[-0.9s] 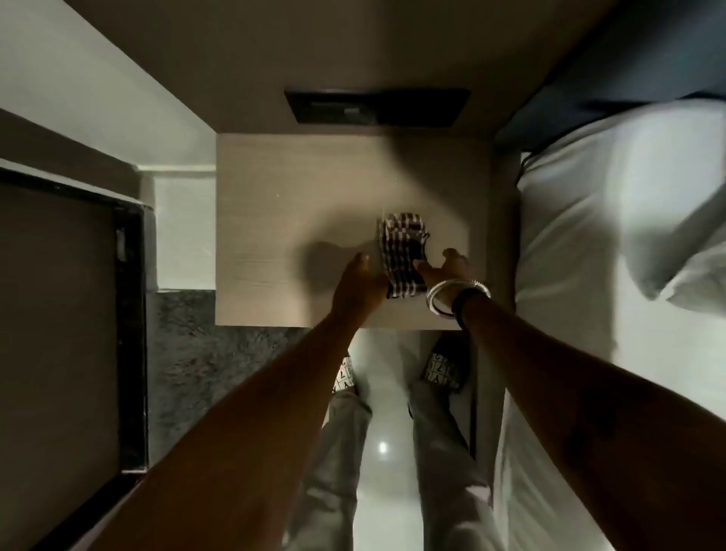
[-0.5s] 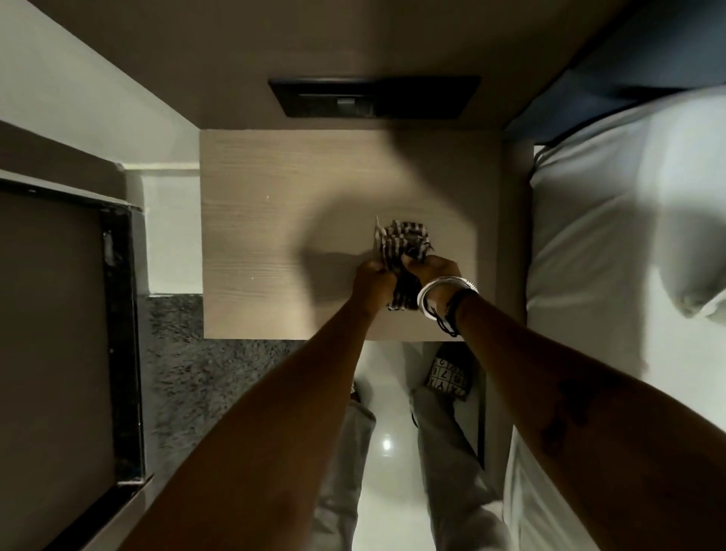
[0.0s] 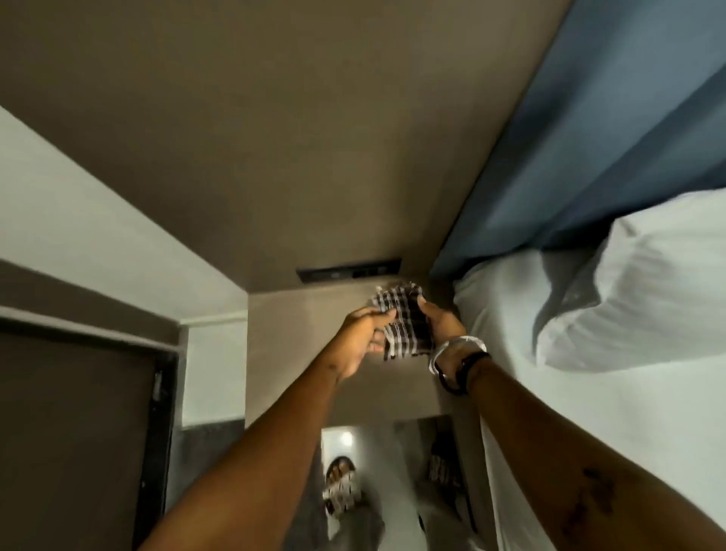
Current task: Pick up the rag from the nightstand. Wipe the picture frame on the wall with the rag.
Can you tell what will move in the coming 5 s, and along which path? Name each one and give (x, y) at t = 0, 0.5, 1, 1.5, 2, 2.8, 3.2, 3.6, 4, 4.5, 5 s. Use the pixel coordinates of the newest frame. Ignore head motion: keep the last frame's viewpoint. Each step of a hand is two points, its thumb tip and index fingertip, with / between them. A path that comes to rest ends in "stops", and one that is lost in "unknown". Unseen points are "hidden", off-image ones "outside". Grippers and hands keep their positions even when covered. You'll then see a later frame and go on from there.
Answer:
dark checkered rag: (402, 322) outside hidden hidden hidden hidden hidden hidden hidden hidden hidden
left hand: (395, 316)/(394, 319) outside unknown

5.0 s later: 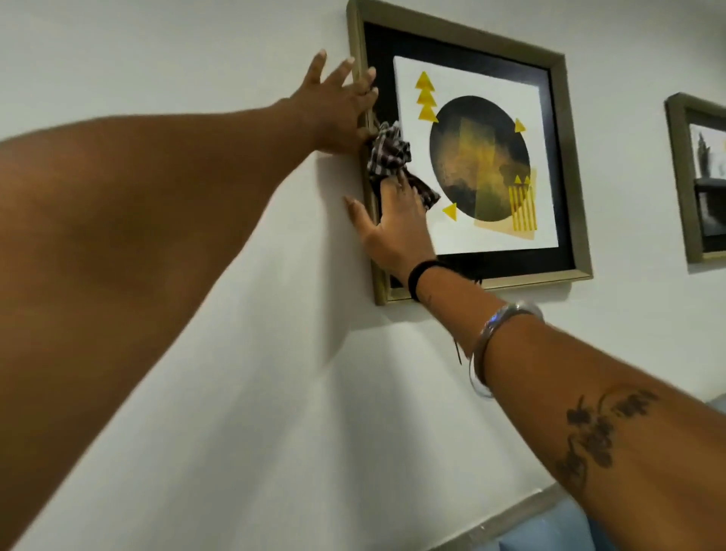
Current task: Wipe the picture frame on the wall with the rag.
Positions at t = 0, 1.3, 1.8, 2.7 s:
dark checkered rag: (396, 162) (518, 258) (414, 263) (402, 112)
left hand: (371, 132)/(372, 85) (378, 131)/(373, 82) (371, 127)/(378, 90) (382, 105)/(376, 76)
right hand: (349, 201)/(375, 187) (486, 255)/(497, 266) (366, 277)/(380, 279) (355, 146)/(382, 105)

